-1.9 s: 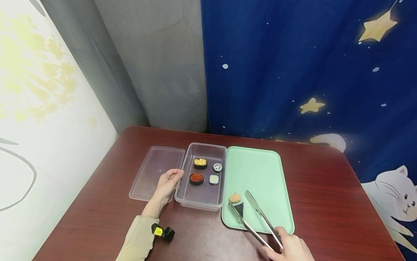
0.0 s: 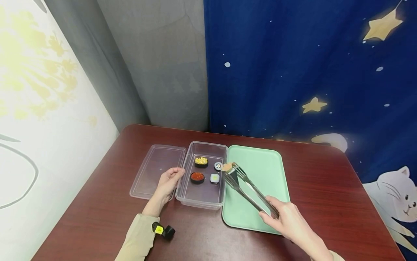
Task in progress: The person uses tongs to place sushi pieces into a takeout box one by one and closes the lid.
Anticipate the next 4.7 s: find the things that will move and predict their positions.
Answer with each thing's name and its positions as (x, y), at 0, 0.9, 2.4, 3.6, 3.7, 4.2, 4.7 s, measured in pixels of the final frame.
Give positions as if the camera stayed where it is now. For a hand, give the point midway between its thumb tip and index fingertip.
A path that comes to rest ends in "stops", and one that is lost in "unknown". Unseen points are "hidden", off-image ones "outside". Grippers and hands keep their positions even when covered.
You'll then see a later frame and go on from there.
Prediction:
metal tongs: (251, 192) (229, 185) (216, 186) (254, 165) (260, 166) (287, 167) (303, 179)
cone-shaped sushi hand roll: (231, 173) (203, 182) (201, 194) stops
right hand: (260, 211) (239, 193) (227, 187) (254, 173) (260, 173) (287, 174) (302, 182)

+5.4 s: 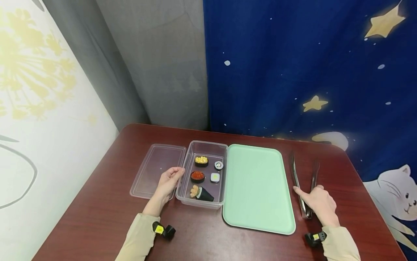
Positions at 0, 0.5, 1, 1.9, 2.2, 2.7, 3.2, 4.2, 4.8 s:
clear plastic lid: (158, 170) (158, 170) (158, 170) (158, 170) (158, 170) (158, 170) (158, 170) (141, 162) (141, 143)
left hand: (180, 171) (179, 171) (169, 166) (135, 162) (136, 163) (136, 163) (136, 162) (116, 159) (111, 151)
right hand: (303, 192) (306, 190) (274, 171) (171, 155) (165, 154) (166, 160) (167, 162) (160, 150) (160, 138)

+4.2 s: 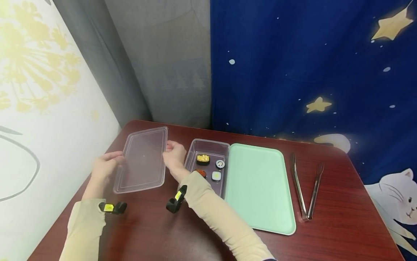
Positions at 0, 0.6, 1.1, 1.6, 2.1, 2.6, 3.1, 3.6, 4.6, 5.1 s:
clear plastic lid: (143, 159) (143, 140) (138, 140) (151, 144) (167, 143) (189, 147) (205, 157) (206, 167) stops
left hand: (117, 156) (112, 148) (114, 146) (124, 146) (139, 148) (161, 148) (180, 157) (184, 163) (184, 150) (189, 144)
right hand: (162, 148) (162, 136) (170, 131) (176, 136) (188, 135) (209, 144) (225, 157) (226, 167) (226, 156) (224, 146)

